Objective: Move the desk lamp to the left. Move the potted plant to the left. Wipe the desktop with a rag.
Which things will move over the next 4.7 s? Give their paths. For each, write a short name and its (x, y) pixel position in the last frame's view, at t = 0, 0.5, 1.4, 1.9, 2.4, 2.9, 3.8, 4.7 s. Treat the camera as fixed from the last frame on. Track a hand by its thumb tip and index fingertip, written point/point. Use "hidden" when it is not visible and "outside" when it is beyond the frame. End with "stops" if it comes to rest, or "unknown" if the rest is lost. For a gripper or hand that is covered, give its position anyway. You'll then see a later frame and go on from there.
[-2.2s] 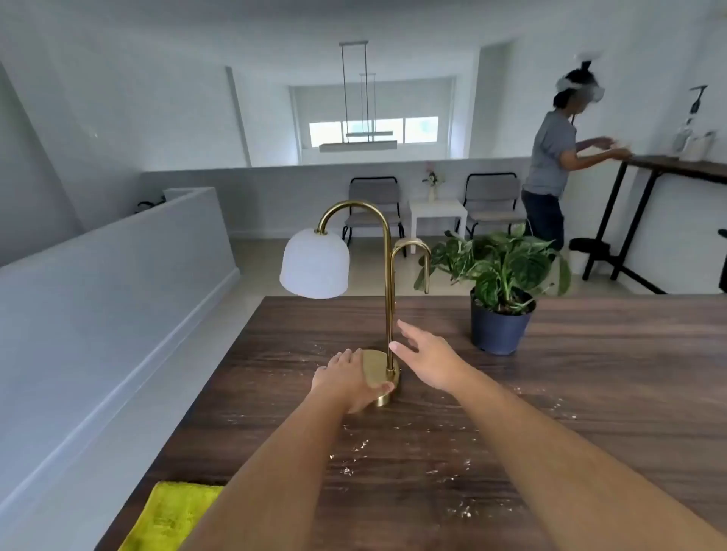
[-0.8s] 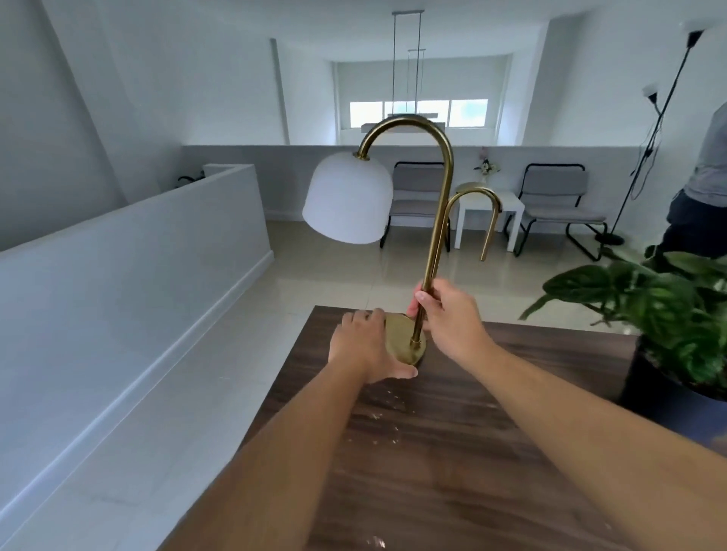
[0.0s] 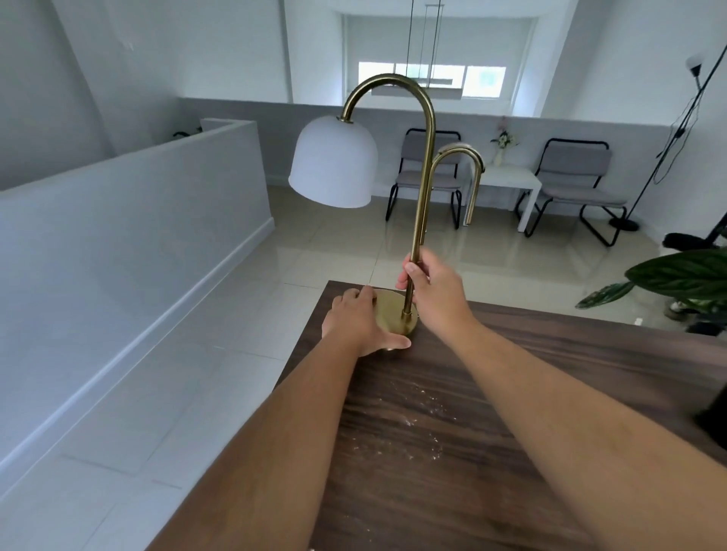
brass desk lamp with white shade: (423, 207) (421, 224) stops
leafy plant in dark blue pot: (704, 329) (704, 329) outside (725, 332) (538, 276) (519, 276) (535, 275) (535, 275)
left hand: (409, 342)/(371, 292) (442, 355)/(400, 295) outside outside/(719, 343) (562, 353)/(516, 286) (522, 337)/(489, 280) outside outside
right hand: (410, 263)/(398, 268) (484, 306)/(473, 274) outside outside (575, 347)/(592, 287) (537, 336)/(557, 283) outside outside

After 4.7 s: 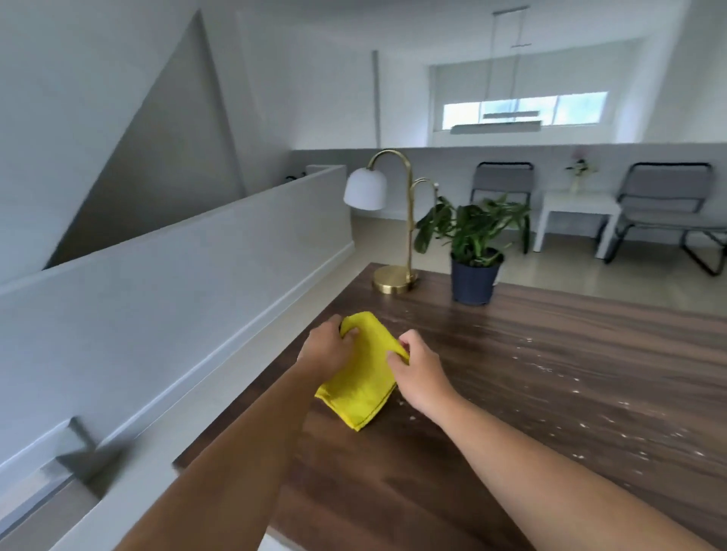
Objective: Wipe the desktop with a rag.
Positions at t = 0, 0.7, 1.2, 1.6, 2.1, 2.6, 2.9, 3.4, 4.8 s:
yellow rag: (363, 369) (518, 372) (522, 332) (499, 362) (559, 324) (522, 370) (641, 369) (563, 348) (579, 411)
left hand: (354, 327)/(345, 333) (476, 328)/(463, 314) (453, 326)/(444, 310) (450, 322)/(445, 313) (454, 325)/(445, 310) (463, 320)/(451, 311) (513, 346)/(501, 324) (511, 343)/(502, 322) (516, 337)/(506, 340)
right hand: (388, 349)/(395, 349) (511, 356)/(532, 334) (480, 318)/(507, 305) (468, 362)/(463, 337) (519, 312)/(541, 299) (485, 366)/(484, 341) (592, 354)/(605, 334) (536, 339)/(531, 320) (532, 391)/(551, 367)

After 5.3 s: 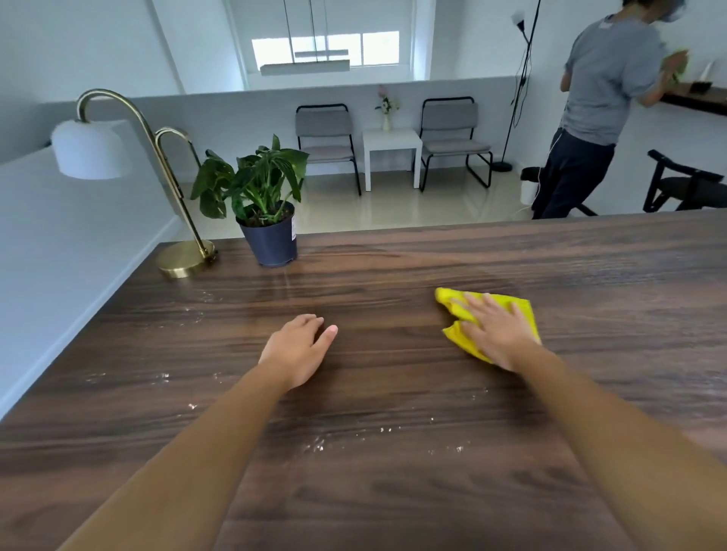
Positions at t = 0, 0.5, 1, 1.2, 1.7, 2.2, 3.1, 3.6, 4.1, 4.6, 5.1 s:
yellow rag: (490, 325) (345, 419) (504, 412) (332, 472) (555, 485) (368, 523) (323, 418) (146, 434) (304, 341) (158, 402) (315, 306)
left hand: (331, 326)/(321, 318) (330, 337)/(321, 329) (327, 366)/(319, 343) (328, 362)/(320, 343) (326, 381)/(316, 351) (310, 386)/(305, 359) (43, 511)/(33, 465) (37, 465)/(29, 430) (45, 414)/(43, 387) (53, 369)/(56, 357) (80, 363)/(71, 344)
right hand: (462, 323)/(457, 297) (319, 443)/(300, 402) (449, 395)/(488, 371) (277, 490)/(297, 421) (492, 456)/(538, 429) outside/(345, 475) (295, 437)/(306, 389) (89, 465)/(106, 415) (255, 338)/(296, 314) (129, 423)/(136, 390) (278, 306)/(304, 285)

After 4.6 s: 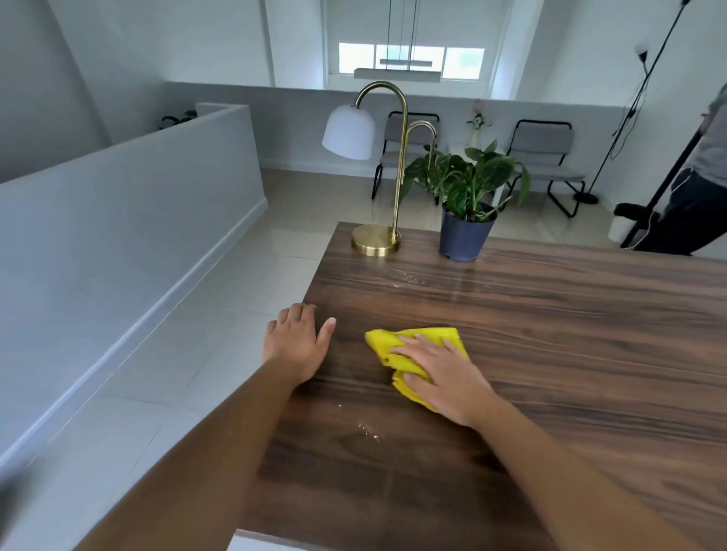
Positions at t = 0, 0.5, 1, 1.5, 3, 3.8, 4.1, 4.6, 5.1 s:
yellow rag: (420, 364) (521, 305) (405, 309) (444, 282) (348, 267) (356, 327) (528, 335) (382, 390) (556, 443)
left hand: (328, 316)/(313, 307) (340, 316)/(316, 297) (338, 317)/(316, 299) (332, 317)/(311, 300) (312, 333)/(300, 319) (306, 336)/(296, 324) (310, 336)/(298, 325) (305, 375)/(293, 356) (307, 463)/(280, 428)
right hand: (403, 376)/(390, 349) (484, 299)/(502, 283) (396, 319)/(379, 299) (417, 282)/(422, 262) (330, 270)/(326, 254) (339, 336)/(329, 311) (498, 338)/(503, 312) (363, 404)/(344, 370) (526, 468)/(500, 410)

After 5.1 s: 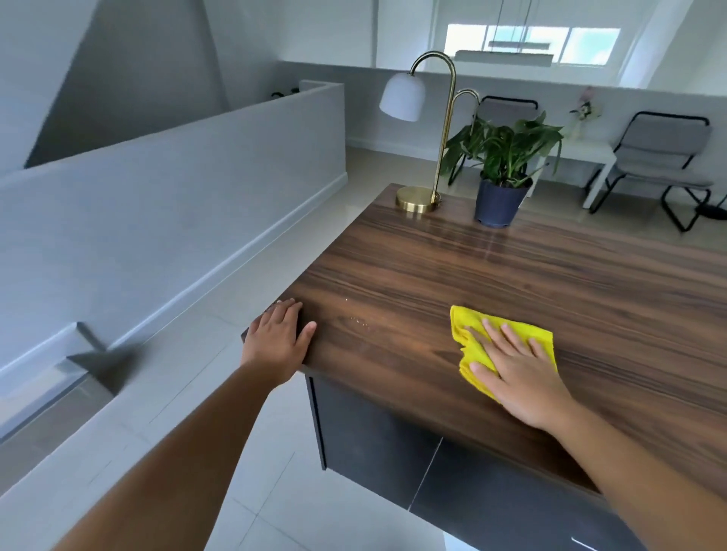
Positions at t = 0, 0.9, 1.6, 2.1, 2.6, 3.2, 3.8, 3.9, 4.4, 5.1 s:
yellow rag: (503, 352) (385, 265) (338, 339) (324, 298) (453, 298) (641, 383) (718, 438) outside (549, 363) (544, 322)
left hand: (310, 320)/(299, 300) (290, 311)/(281, 282) (277, 322)/(269, 295) (258, 315)/(261, 303) (319, 282)/(310, 273) (399, 315)/(383, 286) (481, 337)/(458, 303) (481, 337)/(459, 303) (477, 313)/(457, 290) (468, 287)/(459, 261)
right hand: (470, 361)/(468, 325) (340, 259)/(362, 243) (308, 350)/(301, 315) (291, 299)/(290, 278) (411, 292)/(423, 272) (596, 366)/(616, 342) (695, 434)/(701, 395) outside (529, 365)/(525, 326) (505, 320)/(519, 281)

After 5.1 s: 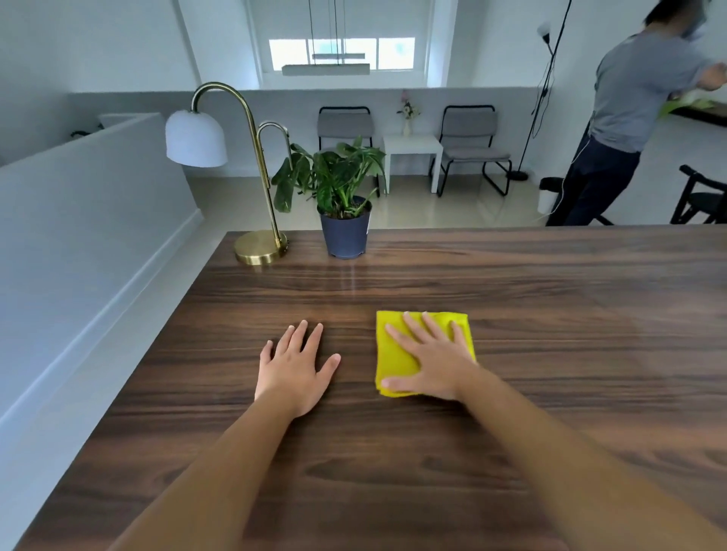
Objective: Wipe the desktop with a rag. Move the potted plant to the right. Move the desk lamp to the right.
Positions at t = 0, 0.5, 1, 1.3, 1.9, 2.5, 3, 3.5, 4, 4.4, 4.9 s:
brass desk lamp with white shade: (264, 174) (264, 174) (264, 174) (264, 174) (264, 174) (264, 174) (264, 174) (264, 174) (269, 173) (276, 173) (368, 188)
leafy plant in dark blue pot: (338, 200) (338, 200) (338, 200) (341, 202) (395, 198) (466, 232) stops
yellow rag: (424, 352) (416, 367) stops
left hand: (335, 351)/(319, 319) (347, 315)/(326, 282) (335, 246)/(312, 222) (338, 240)/(321, 210) (388, 232)/(375, 200) (467, 269)/(450, 232) (433, 253)/(410, 231) (297, 239)/(270, 220) (278, 254)/(245, 224) (288, 256)/(252, 230) (369, 279)/(324, 248)
right hand: (382, 387)/(386, 323) (418, 290)/(420, 266) (373, 228)/(391, 209) (354, 232)/(376, 209) (406, 231)/(418, 207) (491, 265)/(498, 234) (482, 264)/(485, 253) (338, 219)/(338, 209) (267, 213)/(271, 200) (277, 213)/(270, 209) (366, 233)/(357, 229)

